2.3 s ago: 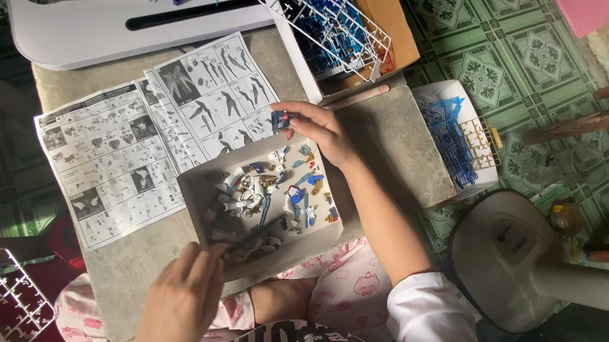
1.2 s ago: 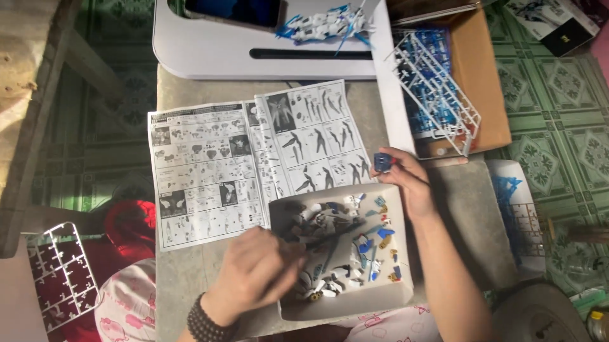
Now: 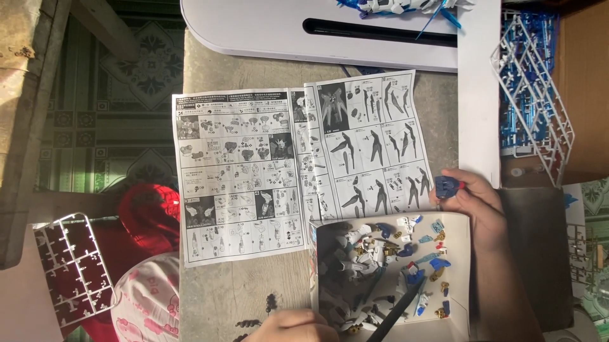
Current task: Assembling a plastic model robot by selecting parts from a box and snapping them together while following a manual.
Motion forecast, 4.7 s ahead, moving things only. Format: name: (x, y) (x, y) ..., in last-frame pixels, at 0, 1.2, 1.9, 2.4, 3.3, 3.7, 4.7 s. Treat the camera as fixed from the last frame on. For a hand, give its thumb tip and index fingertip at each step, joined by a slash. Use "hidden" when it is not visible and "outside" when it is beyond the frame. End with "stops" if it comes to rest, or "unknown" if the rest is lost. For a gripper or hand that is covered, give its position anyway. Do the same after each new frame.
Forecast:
blue and red model robot torso: (446, 187) (435, 170) (426, 163) stops
long thin black hobby tool: (395, 314) (346, 304) (356, 261) (362, 286) (331, 279) (346, 287) (318, 274)
left hand: outside (333, 341)/outside (344, 289)/(339, 284) (349, 319)/(341, 311) (315, 297)/(301, 289) (335, 307)/(322, 300) (290, 295)/(280, 282)
right hand: (461, 198)/(447, 173) (450, 183)/(438, 158) (434, 178)/(430, 152) stops

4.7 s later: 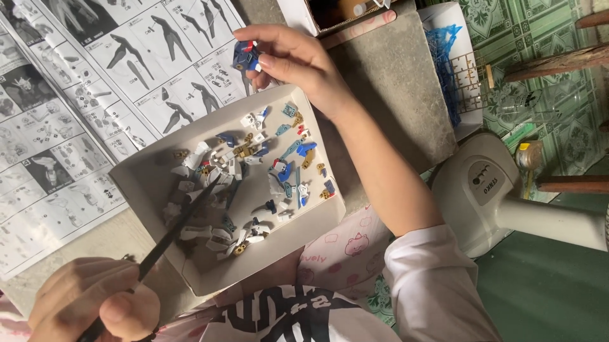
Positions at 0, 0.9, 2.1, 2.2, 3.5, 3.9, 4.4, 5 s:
long thin black hobby tool: (164, 245) (155, 250) (130, 257) (158, 238) (140, 255) (136, 250) (150, 227) (175, 225)
left hand: (112, 294)/(110, 279) (120, 230)/(134, 246) (69, 242)/(100, 263) (132, 219)/(141, 245) (81, 278)/(120, 270) (74, 276)/(109, 263) (118, 249)/(128, 249) (160, 235)/(159, 235)
right hand: (264, 69)/(240, 39) (268, 60)/(250, 56) (266, 58)/(250, 55) (266, 59)/(249, 56) (262, 59)/(239, 32) stops

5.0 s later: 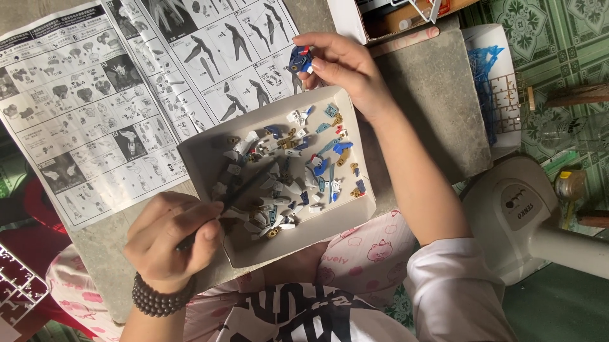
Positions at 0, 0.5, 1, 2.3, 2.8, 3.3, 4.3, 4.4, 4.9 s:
long thin black hobby tool: (228, 202) (211, 192) (227, 205) (200, 205) (232, 182) (248, 199) (248, 172) (243, 181) (250, 173)
left hand: (216, 210)/(215, 210) (192, 209)/(194, 209) (210, 223)/(212, 222) (177, 224)/(182, 229) (222, 194)/(219, 198) (239, 215)/(236, 212) (241, 194)/(232, 187) (232, 198)/(227, 197) (242, 199)/(233, 188)

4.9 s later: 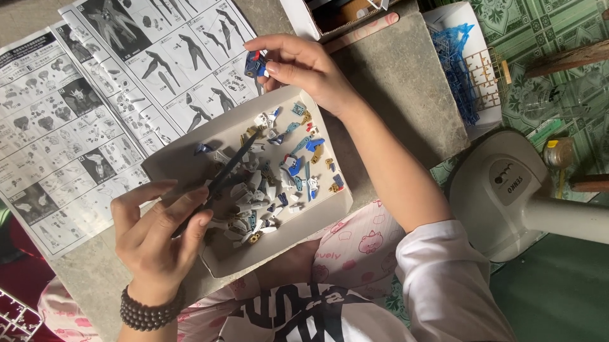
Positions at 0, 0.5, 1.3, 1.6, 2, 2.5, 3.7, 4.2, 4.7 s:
long thin black hobby tool: (218, 181) (187, 220) (247, 210) (232, 216) (216, 218) (218, 205) (213, 214) (207, 217) (167, 218)
left hand: (212, 208)/(202, 199) (146, 224)/(162, 229) (236, 236)/(231, 221) (214, 230)/(212, 221) (188, 219)/(197, 216) (192, 211)/(196, 212) (187, 212)/(193, 218) (176, 213)/(184, 222) (114, 225)/(148, 232)
right hand: (271, 74)/(249, 50) (271, 73)/(250, 49) (273, 74)/(250, 49) (272, 74)/(250, 50) (273, 72)/(250, 48) (272, 73)/(250, 48) (271, 73)/(259, 49) (275, 72)/(267, 53) (275, 70)/(268, 48)

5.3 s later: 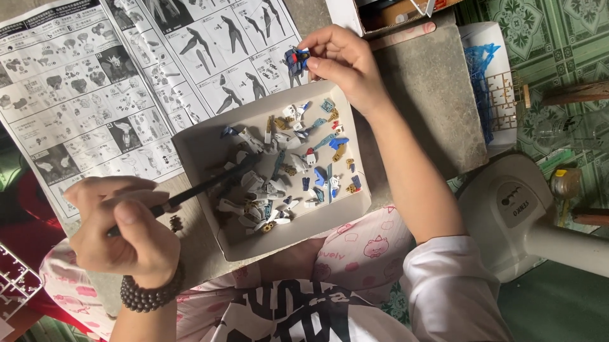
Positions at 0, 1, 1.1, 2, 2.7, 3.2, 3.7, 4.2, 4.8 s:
long thin black hobby tool: (187, 195) (198, 199) (197, 206) (210, 219) (206, 206) (205, 206) (200, 208) (219, 206) (252, 177)
left hand: (124, 201)/(157, 207) (158, 184)/(178, 205) (151, 190)/(179, 213) (173, 189)/(191, 215) (159, 180)/(185, 201) (162, 176)/(179, 206) (141, 181)/(171, 203) (186, 181)/(199, 203) (232, 177)/(219, 179)

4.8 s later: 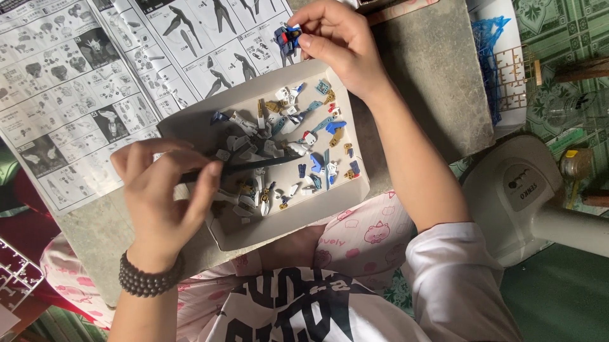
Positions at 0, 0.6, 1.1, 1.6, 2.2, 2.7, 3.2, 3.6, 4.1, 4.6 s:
blue and red model robot torso: (288, 38) (323, 221) (320, 256) (306, 284) (300, 304) (306, 295) (291, 304) (288, 289) stops
long thin black hobby tool: (240, 166) (179, 202) (232, 207) stops
tiny dark blue model part: (285, 199) hidden hidden (261, 324) (244, 304) (250, 325) (278, 325) hidden hidden hidden
left hand: (220, 166)/(206, 169) (270, 209)/(249, 207) (265, 233)/(257, 228) (260, 341)/(241, 340) (235, 310)/(232, 297) (236, 335)/(240, 322) outside/(277, 337) (273, 335)/(273, 330) (279, 334)/(274, 327) (269, 332)/(272, 331)
right hand: (304, 44)/(294, 25) (343, 227)/(325, 188) (339, 270)/(321, 230) (326, 296)/(321, 259) (324, 316)/(316, 281) (322, 305)/(315, 273) (311, 294)/(304, 262) (306, 277)/(299, 249) (305, 283)/(298, 256) (307, 284)/(301, 254)

